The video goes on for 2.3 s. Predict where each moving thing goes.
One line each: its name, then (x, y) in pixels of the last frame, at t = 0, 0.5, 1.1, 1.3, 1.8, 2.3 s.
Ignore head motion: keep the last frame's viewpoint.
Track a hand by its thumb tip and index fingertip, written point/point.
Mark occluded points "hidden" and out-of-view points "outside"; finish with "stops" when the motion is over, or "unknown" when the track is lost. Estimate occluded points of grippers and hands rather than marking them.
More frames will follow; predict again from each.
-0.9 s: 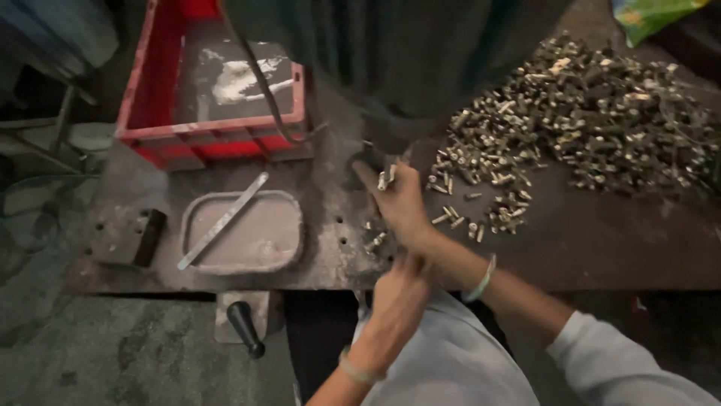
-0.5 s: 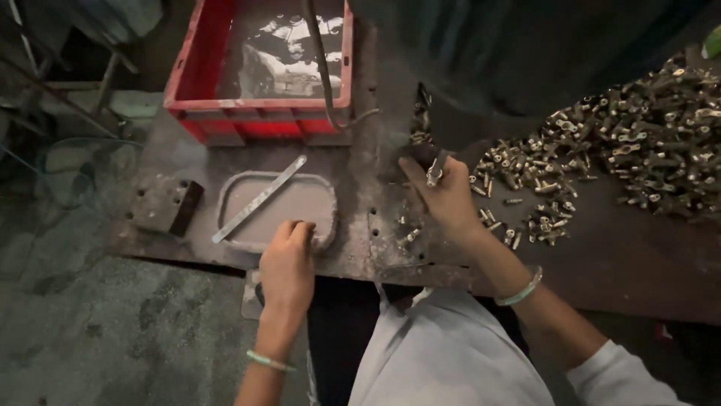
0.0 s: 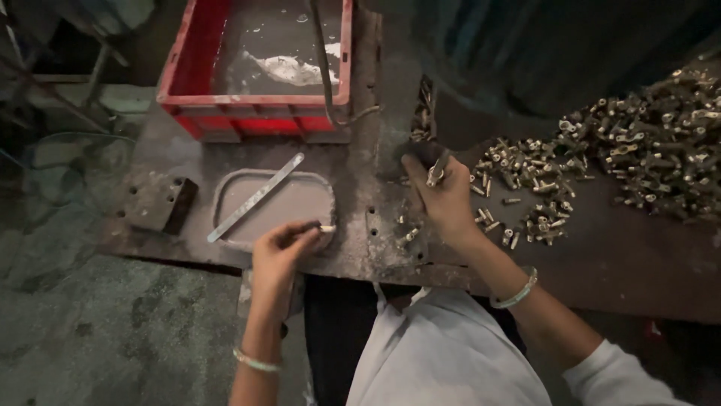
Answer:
small brass cylindrical plug: (326, 229) (394, 247) (399, 246) (401, 246) (405, 246) hidden
brass valve body with oval flange: (437, 170) (434, 169) (439, 171) (436, 168) (435, 174) (423, 201)
left hand: (316, 234)/(317, 226) (387, 263)/(382, 251) (403, 219)/(395, 208) (409, 216)/(400, 208) (390, 247)/(381, 228) (397, 220)/(400, 200)
right hand: (409, 158)/(408, 158) (404, 158)/(402, 159) (403, 167)/(412, 185) (401, 163)/(415, 194) (405, 159)/(417, 194) (405, 197)/(404, 191)

